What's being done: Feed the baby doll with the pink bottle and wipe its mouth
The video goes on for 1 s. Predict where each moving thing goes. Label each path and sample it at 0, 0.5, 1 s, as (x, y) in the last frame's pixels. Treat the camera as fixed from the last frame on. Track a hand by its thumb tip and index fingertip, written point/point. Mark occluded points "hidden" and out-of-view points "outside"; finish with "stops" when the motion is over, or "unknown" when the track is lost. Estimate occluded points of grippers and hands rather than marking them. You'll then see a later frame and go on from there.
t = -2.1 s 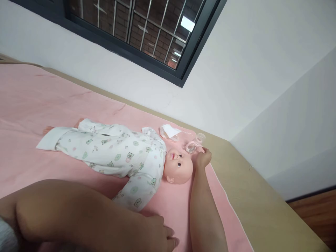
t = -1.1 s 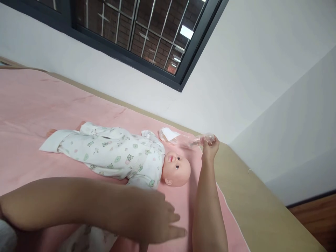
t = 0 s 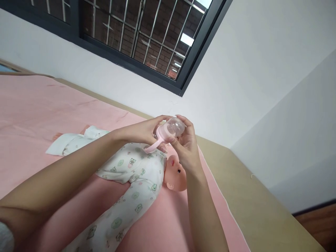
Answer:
left hand: (166, 150)/(177, 122) (160, 147)/(164, 141) (159, 148)/(163, 142)
right hand: (170, 136)/(177, 115) (167, 134)/(174, 122) (168, 134)/(174, 122)

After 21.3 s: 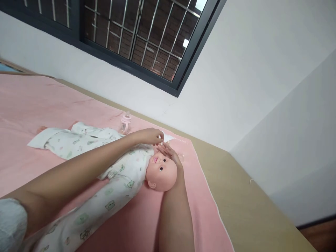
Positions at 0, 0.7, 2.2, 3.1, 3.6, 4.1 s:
white tissue: (166, 138) (162, 136) (153, 140) (152, 146) (156, 149) (154, 150)
left hand: (163, 142)/(162, 143) (154, 129)/(155, 131) (158, 139)/(156, 137) (156, 145)/(152, 144) (152, 149)/(158, 152) (147, 146)/(156, 153)
right hand: (164, 147)/(164, 142) (175, 144)/(175, 145) (162, 130)/(168, 123) (169, 138)/(168, 135) (166, 145)/(163, 147) (168, 144)/(165, 147)

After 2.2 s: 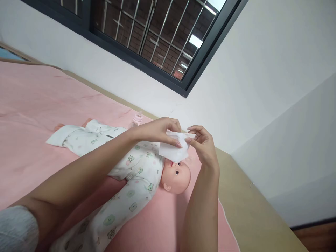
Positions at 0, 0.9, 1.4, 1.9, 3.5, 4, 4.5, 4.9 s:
white tissue: (175, 147) (169, 151) (171, 153) (169, 154) (172, 156) (172, 157) (172, 159) (171, 160)
left hand: (183, 147)/(178, 144) (173, 150)/(169, 149) (167, 152)/(173, 156) (162, 149)/(170, 157) (165, 151)/(177, 159) (164, 151)/(176, 161) (165, 152)/(176, 165) (165, 154)/(173, 168)
right hand: (185, 137)/(189, 130) (182, 141)/(180, 138) (178, 148)/(174, 149) (180, 148)/(176, 150) unknown

